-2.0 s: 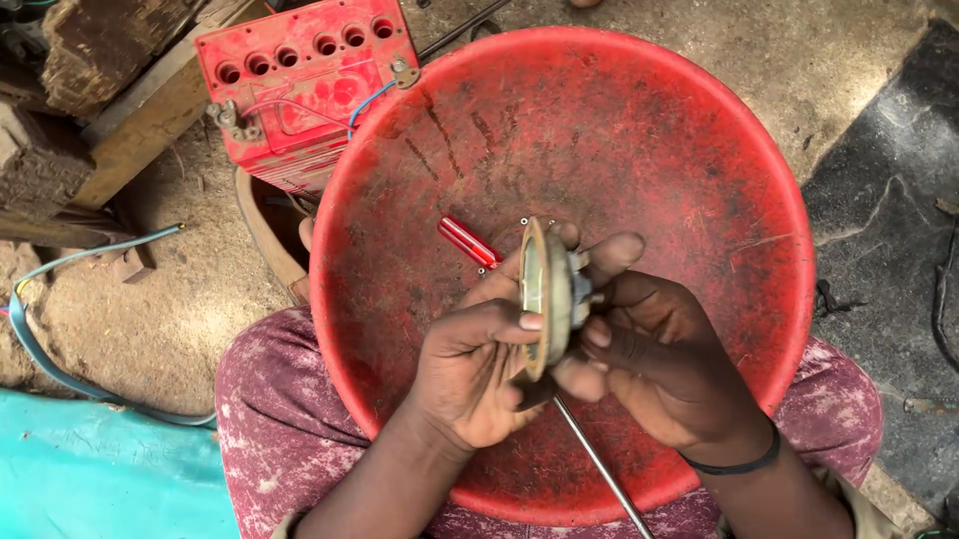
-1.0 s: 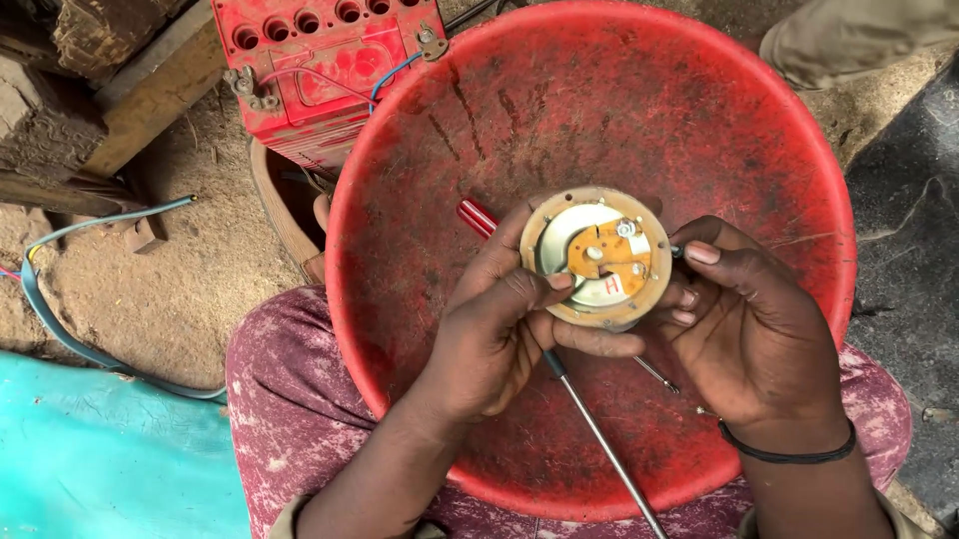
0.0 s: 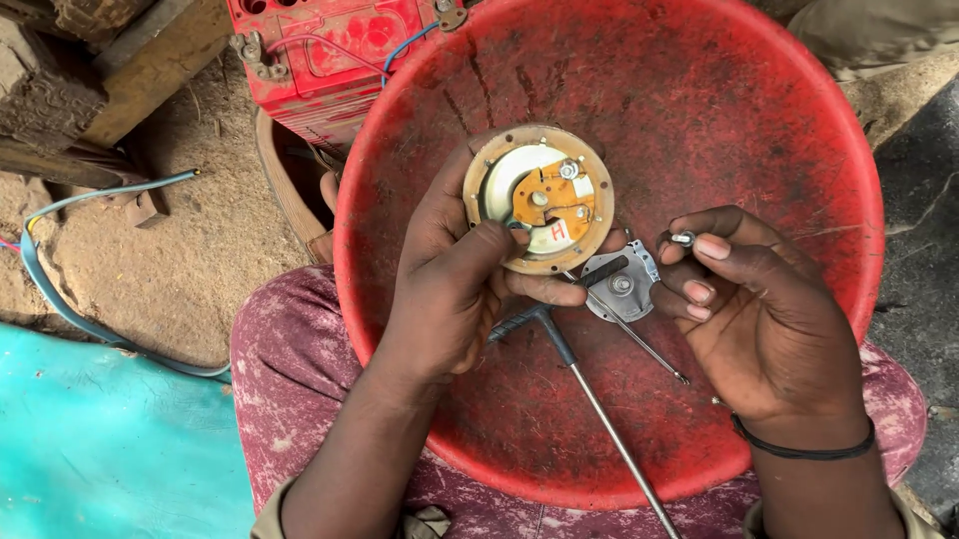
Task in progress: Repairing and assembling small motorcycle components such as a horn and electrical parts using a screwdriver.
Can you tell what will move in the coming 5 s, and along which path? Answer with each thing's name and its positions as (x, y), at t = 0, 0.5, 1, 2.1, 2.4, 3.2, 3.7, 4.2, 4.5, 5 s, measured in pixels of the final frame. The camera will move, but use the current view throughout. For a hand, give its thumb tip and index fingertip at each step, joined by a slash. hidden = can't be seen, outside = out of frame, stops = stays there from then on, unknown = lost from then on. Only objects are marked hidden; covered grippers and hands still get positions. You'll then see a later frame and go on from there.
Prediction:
round brass horn housing with orange plate: (538, 199) (576, 212) (591, 218) (597, 210) (582, 191) (585, 214) (596, 256) (594, 252) (611, 269) (608, 289)
small dark green ring washer: (517, 229) (542, 237) hidden (572, 235) (559, 221) (550, 244) (563, 269) hidden hidden hidden
left hand: (516, 226)/(535, 137) (519, 214)/(573, 142) (537, 228)/(592, 142) (554, 203)/(585, 162) (528, 180)/(565, 143) (508, 183)/(574, 155) (532, 202)/(604, 188) (557, 200)/(597, 210) (603, 230)/(622, 217) (608, 259)/(624, 237)
right hand: (718, 247)/(693, 234) (716, 249)/(688, 234) (711, 248)/(677, 235) (714, 248)/(691, 236) (713, 244)/(684, 228) (707, 238)/(696, 231) (668, 250)/(658, 235) (679, 250)/(677, 233) (590, 310)/(591, 296) (618, 306)/(599, 298)

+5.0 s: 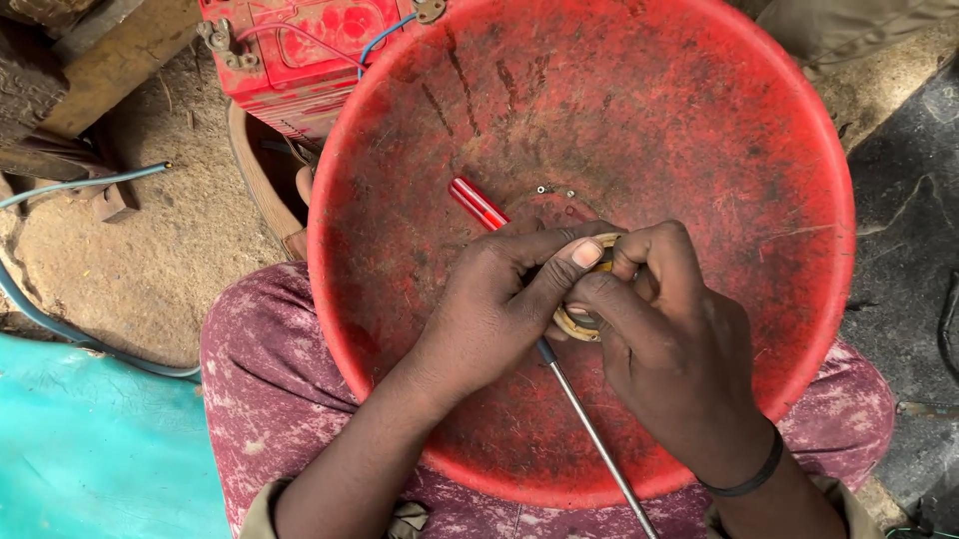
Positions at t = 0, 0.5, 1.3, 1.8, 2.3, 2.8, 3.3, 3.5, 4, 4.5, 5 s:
round brass horn housing with orange plate: (593, 284) (590, 275) (581, 285) (588, 288) (577, 312) (585, 317) (455, 147) (488, 157) (505, 164) (543, 195) (590, 245)
small metal bolt: hidden hidden hidden hidden hidden hidden (669, 285) (678, 278) (638, 273) hidden hidden
left hand: (595, 254)/(610, 232) (590, 241)/(607, 222) (583, 243)/(600, 239) (580, 239)/(601, 253) (580, 243)/(581, 302) (590, 259)/(599, 266) (402, 134)/(415, 108) (426, 144)/(454, 128) (452, 155)/(464, 132) (499, 174)/(511, 144) (587, 253)/(581, 208)
right hand: (603, 301)/(585, 293) (608, 300)/(580, 285) (574, 295)/(585, 288) (583, 322)/(584, 315) (567, 337)/(583, 313) (582, 339)/(590, 319) (594, 279)/(599, 264) (606, 254)/(613, 233) (622, 290)/(597, 278) (640, 226)/(652, 183) (623, 252)/(625, 200)

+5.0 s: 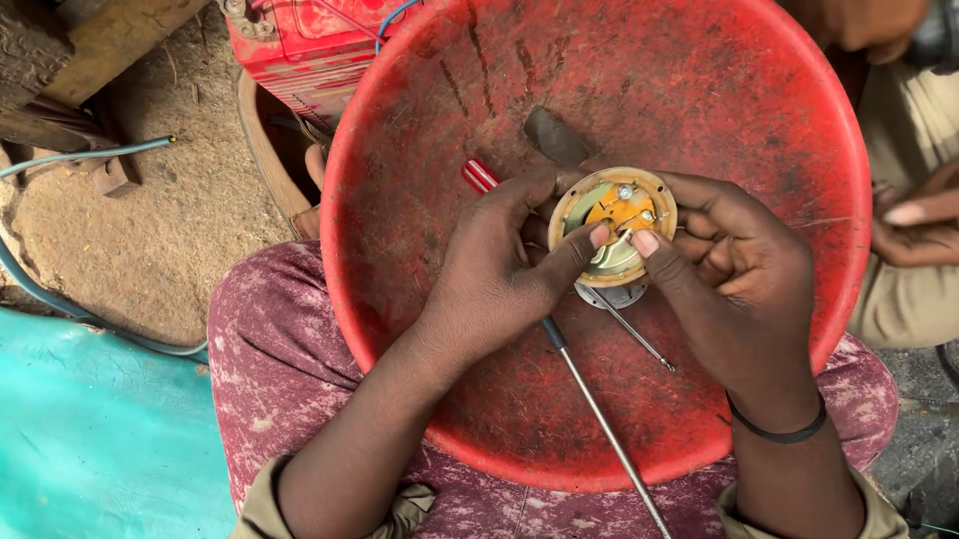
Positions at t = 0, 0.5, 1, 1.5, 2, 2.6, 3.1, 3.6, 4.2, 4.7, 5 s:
round brass horn housing with orange plate: (611, 226) (564, 195) (486, 172) (491, 171) (491, 172) (574, 232) (595, 226) (591, 207) (601, 185) (582, 196) (575, 209)
small flat metal contact strip: (630, 244) (630, 244) (630, 244) (630, 244) (630, 244) (625, 215) (647, 218) (676, 224) hidden hidden hidden
left hand: (609, 234)/(603, 188) (583, 211)/(573, 180) (498, 157)/(482, 142) (432, 149)/(481, 119) (432, 121)/(501, 111) (562, 182)/(593, 198) (574, 162)/(630, 175) (560, 165)/(605, 164) (563, 170)/(584, 150) (547, 206)/(532, 161) (556, 237)/(536, 191)
right hand: (645, 234)/(648, 182) (660, 229)/(659, 170) (720, 193)/(710, 169) (533, 142)/(523, 110) (585, 88)/(598, 100) (635, 221)/(639, 202) (661, 193)/(666, 181) (651, 179)/(637, 188) (647, 180)/(634, 173) (661, 150)/(656, 143) (655, 219)/(630, 199)

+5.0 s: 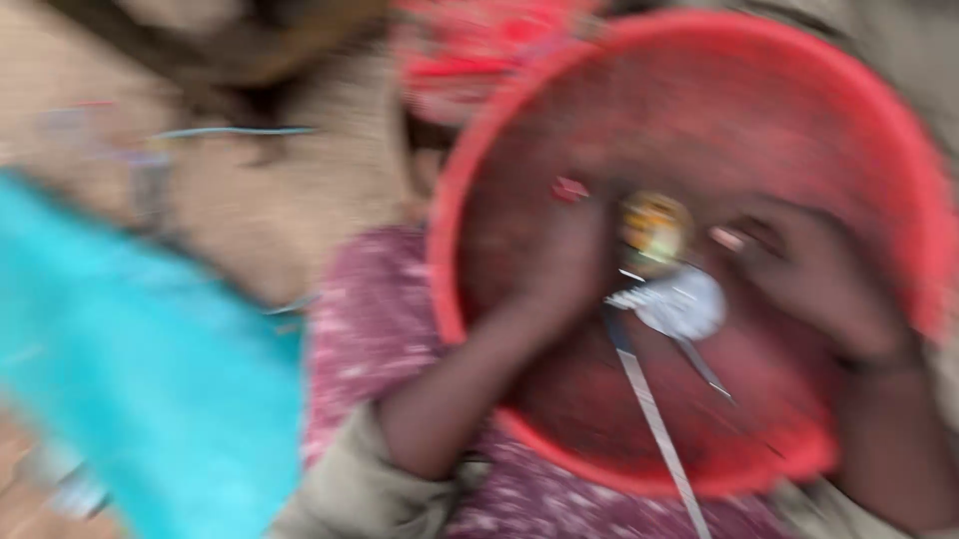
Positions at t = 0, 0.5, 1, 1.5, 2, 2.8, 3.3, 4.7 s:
round brass horn housing with orange plate: (653, 229) (646, 211) (654, 220) (660, 212) (647, 198) stops
small flat metal contact strip: hidden hidden hidden hidden (695, 241) (694, 217) (702, 224) (705, 229)
small piece of sandpaper: hidden hidden hidden hidden (773, 239) (759, 217) (780, 235) (747, 266)
left hand: (634, 248)/(623, 207) (614, 209)/(630, 182) (632, 216)/(638, 187) (630, 216)/(652, 187) (703, 231)/(679, 251) (691, 230)/(654, 255) (694, 237)/(661, 261) (698, 244)/(663, 264)
right hand: (726, 245)/(705, 226) (703, 258)/(699, 238) (711, 254)/(709, 258) (723, 254)/(733, 242) (712, 253)/(714, 242) (766, 228)/(755, 159) (775, 234)/(774, 192) (757, 224)/(752, 211)

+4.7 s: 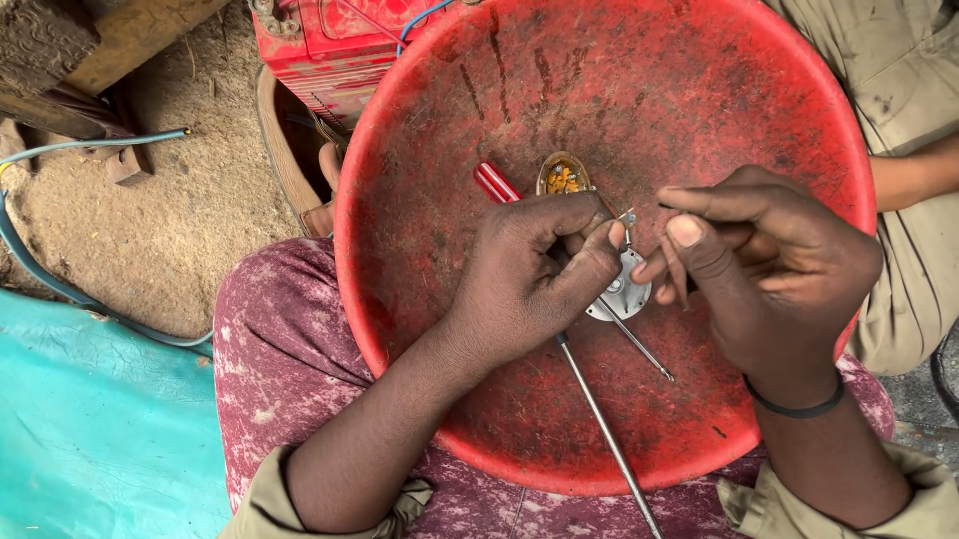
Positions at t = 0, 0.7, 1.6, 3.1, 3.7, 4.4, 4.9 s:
small flat metal contact strip: (625, 219) (633, 235) (631, 236) (629, 229) (616, 233) stops
small piece of sandpaper: (674, 262) (647, 265) (652, 286) (643, 263) (636, 271) stops
left hand: (619, 238)/(582, 263) (625, 250)/(604, 273) (614, 247)/(592, 261) (627, 261)/(605, 280) (619, 242)/(591, 281) (618, 251)/(601, 286) (611, 252)/(595, 295)
right hand: (681, 212)/(674, 195) (664, 203)/(674, 194) (679, 224)/(682, 220) (653, 217)/(653, 206) (652, 230)/(660, 225) (647, 225)/(652, 216) (650, 227)/(652, 219)

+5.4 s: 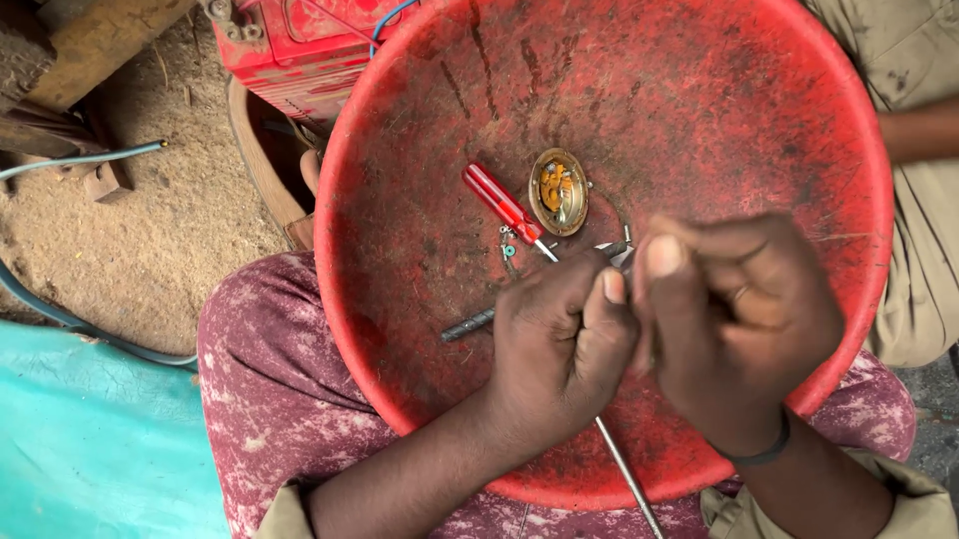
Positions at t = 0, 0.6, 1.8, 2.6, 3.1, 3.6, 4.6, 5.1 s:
small flat metal contact strip: (622, 262) (614, 266) (623, 277) (622, 273) (619, 261) (619, 259) (617, 285) (609, 279)
small piece of sandpaper: (641, 302) (632, 306) (643, 309) (644, 313) (643, 310) (643, 309) (636, 347) (629, 352)
left hand: (617, 281)/(595, 325) (612, 279)/(602, 324) (622, 297)/(601, 328) (630, 291)/(600, 323) (616, 275)/(594, 315) (617, 275)/(602, 294) (620, 301)/(595, 328) (608, 294)/(590, 331)
right hand: (666, 260)/(675, 259) (651, 254)/(660, 247) (649, 275)/(677, 253) (639, 254)/(650, 245) (645, 254)/(660, 247) (650, 253)/(636, 237) (642, 279)/(635, 270) (630, 280)/(620, 274)

